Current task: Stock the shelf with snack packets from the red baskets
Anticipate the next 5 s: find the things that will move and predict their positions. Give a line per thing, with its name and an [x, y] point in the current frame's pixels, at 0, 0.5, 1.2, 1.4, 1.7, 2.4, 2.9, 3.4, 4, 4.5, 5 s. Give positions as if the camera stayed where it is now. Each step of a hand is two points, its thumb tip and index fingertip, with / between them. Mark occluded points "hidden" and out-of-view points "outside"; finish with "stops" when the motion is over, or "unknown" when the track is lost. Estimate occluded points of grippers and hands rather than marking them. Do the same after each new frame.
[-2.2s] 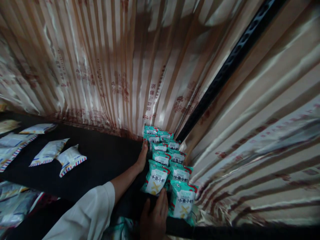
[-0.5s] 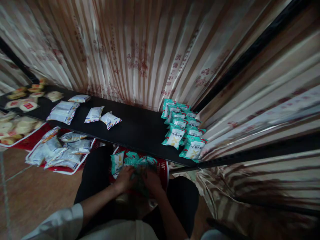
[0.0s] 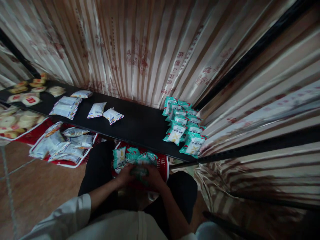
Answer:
teal snack packet: [139, 171] [148, 162] [157, 163] [160, 161] [167, 161] [175, 148] [174, 141] [177, 142] [179, 143] [181, 145] [181, 145]
left hand: [134, 176]/[137, 167] [143, 169]/[144, 155] [151, 158]/[147, 159] [157, 153]/[151, 157] [166, 157]/[161, 156] [170, 155]/[167, 147] [173, 147]/[170, 138] [175, 148]/[172, 139] [179, 149]/[175, 140] [180, 150]/[171, 135] [182, 149]/[173, 134]
right hand: [144, 178]/[143, 167] [157, 166]/[155, 156] [172, 162]/[164, 162] [172, 162]/[165, 163] [181, 158]/[174, 160] [181, 154]/[183, 146] [187, 153]/[188, 147] [186, 158]/[186, 151] [187, 158]/[188, 151] [190, 159]/[192, 154] [190, 159]/[193, 152]

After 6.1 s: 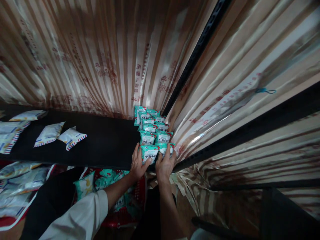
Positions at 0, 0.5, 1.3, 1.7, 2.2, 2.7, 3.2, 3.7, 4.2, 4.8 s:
teal snack packet: [85, 185] [85, 185] [85, 185] [85, 185] [85, 185] [85, 185] [85, 184] [87, 189] [89, 186] [101, 149]
left hand: [149, 159]/[142, 146] [153, 161]/[144, 145] [153, 161]/[142, 144] [140, 164]/[136, 151] [134, 158]/[138, 150] [115, 163]/[120, 160] [83, 185]/[85, 174] [82, 187]/[84, 182] [79, 192]/[82, 186] [98, 156]/[99, 156]
right hand: [161, 153]/[169, 145] [163, 154]/[176, 149] [159, 165]/[168, 156] [156, 174]/[162, 163] [132, 175]/[134, 165] [128, 177]/[127, 170] [106, 191]/[103, 188] [106, 191]/[106, 187] [100, 183]/[109, 173] [108, 148]/[117, 143]

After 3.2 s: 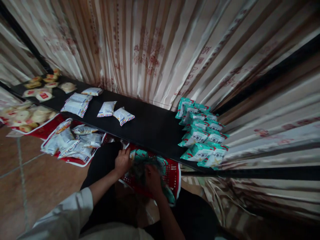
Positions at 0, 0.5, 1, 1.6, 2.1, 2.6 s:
teal snack packet: [131, 157] [135, 162] [144, 161] [156, 134] [172, 111] [173, 104]
left hand: [129, 158]/[130, 150] [131, 159]/[131, 156] [136, 164]/[133, 158] [152, 139]/[149, 139] [166, 119]/[163, 113] [170, 112]/[168, 109]
right hand: [148, 170]/[144, 166] [148, 170]/[147, 166] [154, 162]/[156, 156] [163, 135]/[165, 132] [172, 116]/[176, 113] [174, 113]/[178, 108]

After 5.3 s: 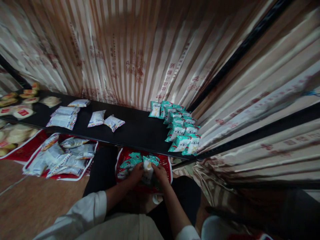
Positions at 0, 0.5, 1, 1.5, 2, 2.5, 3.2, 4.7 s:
teal snack packet: [147, 169] [144, 163] [144, 153] [144, 145] [154, 129] [157, 118] stops
left hand: [146, 172]/[146, 163] [138, 160]/[130, 153] [141, 149]/[135, 138] [146, 139]/[151, 128] [158, 123]/[160, 112] [156, 117]/[152, 108] [157, 117]/[155, 112] [148, 183]/[150, 179]

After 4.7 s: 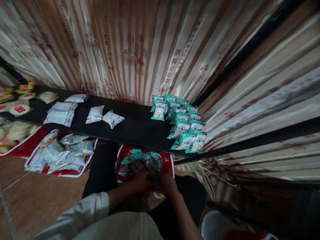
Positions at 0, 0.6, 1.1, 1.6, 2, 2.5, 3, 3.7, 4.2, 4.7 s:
teal snack packet: [153, 176] [148, 160] [146, 138] [150, 129] [156, 126] [161, 121] [166, 116] stops
left hand: [148, 181]/[151, 177] [144, 167]/[145, 159] [145, 144]/[142, 140] [149, 141]/[146, 129] [151, 141]/[152, 130] [155, 125]/[151, 119] [161, 120]/[160, 116] [159, 114]/[159, 111] stops
right hand: [161, 179]/[154, 174] [154, 155]/[152, 146] [156, 141]/[158, 136] [149, 133]/[154, 125] [154, 128]/[156, 125] [163, 122]/[165, 119] [165, 123]/[171, 119] stops

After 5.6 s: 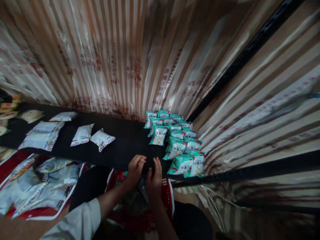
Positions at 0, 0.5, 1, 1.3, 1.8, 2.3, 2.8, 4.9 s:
teal snack packet: hidden [143, 189] [146, 188] [148, 188] [151, 186] [144, 171] [151, 152] [159, 145]
left hand: [143, 159]/[147, 160] [140, 197]/[144, 194] [145, 192]/[147, 192] [145, 190]/[146, 185] [145, 199]/[145, 182] [140, 183]/[137, 172] [149, 161]/[145, 151] [146, 197]/[148, 200]
right hand: [152, 169]/[153, 160] [152, 190]/[152, 188] [155, 181]/[153, 179] [158, 185]/[156, 182] [160, 181]/[157, 180] [154, 178]/[157, 168] [155, 175]/[157, 163] unknown

